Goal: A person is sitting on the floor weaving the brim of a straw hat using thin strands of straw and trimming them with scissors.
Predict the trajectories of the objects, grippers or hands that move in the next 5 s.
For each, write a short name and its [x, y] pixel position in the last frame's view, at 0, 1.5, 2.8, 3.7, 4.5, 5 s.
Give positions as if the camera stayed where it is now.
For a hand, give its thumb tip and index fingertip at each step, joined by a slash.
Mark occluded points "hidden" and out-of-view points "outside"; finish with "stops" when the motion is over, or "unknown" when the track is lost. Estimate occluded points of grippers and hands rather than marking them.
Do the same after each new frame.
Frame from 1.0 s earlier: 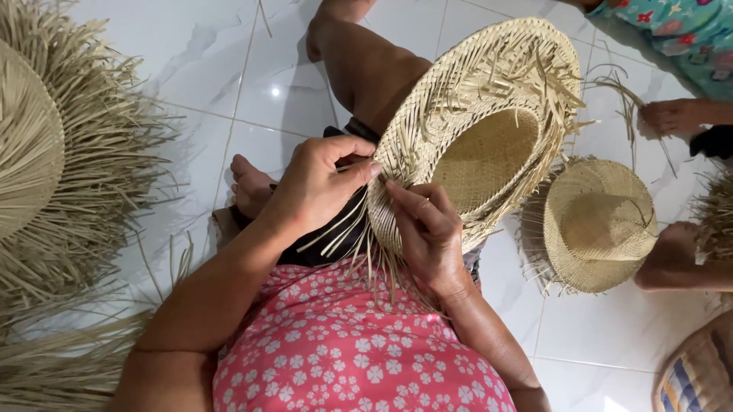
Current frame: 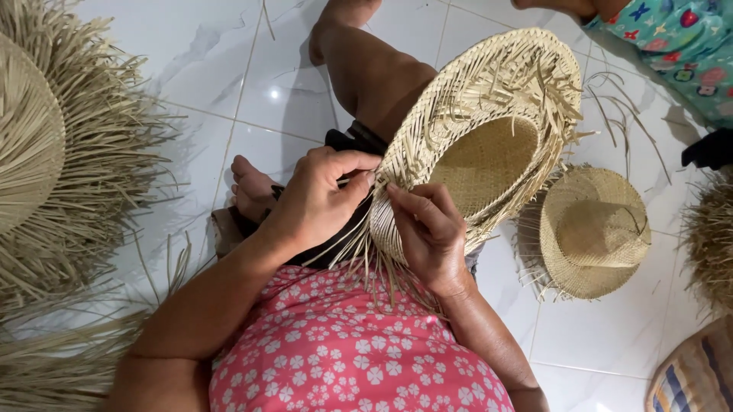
left hand: [368, 179]/[386, 166] [362, 183]/[370, 180] [364, 173]/[361, 163] [381, 178]/[375, 179] [377, 164]/[374, 164] [376, 177]/[377, 163]
right hand: [398, 202]/[389, 188] [382, 193]/[384, 179] [383, 191]/[385, 178] [386, 201]/[382, 176] [424, 231]/[407, 203] [393, 213]/[386, 192]

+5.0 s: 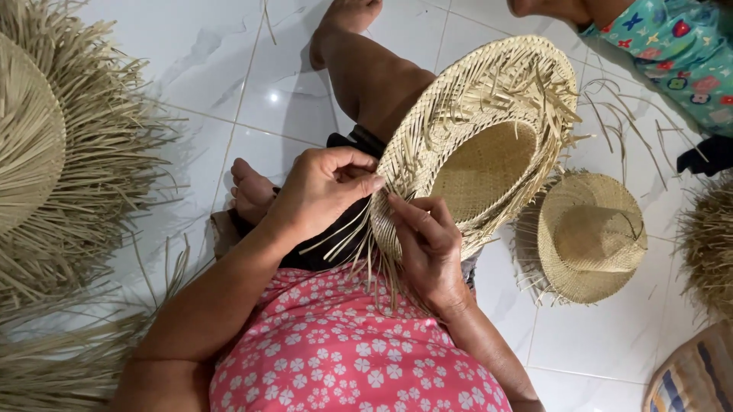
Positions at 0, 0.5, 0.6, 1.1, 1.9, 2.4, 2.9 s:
left hand: [379, 184]/[380, 171] [380, 180]/[379, 165] [380, 180]/[379, 164] [380, 181]/[379, 165] [365, 183]/[382, 176] [365, 180]/[383, 168] [352, 158]/[370, 143]
right hand: [395, 220]/[389, 199] [399, 221]/[391, 201] [401, 223]/[394, 202] [400, 218]/[390, 198] [394, 213]/[388, 197] [393, 200]/[393, 191] [387, 193]/[392, 190]

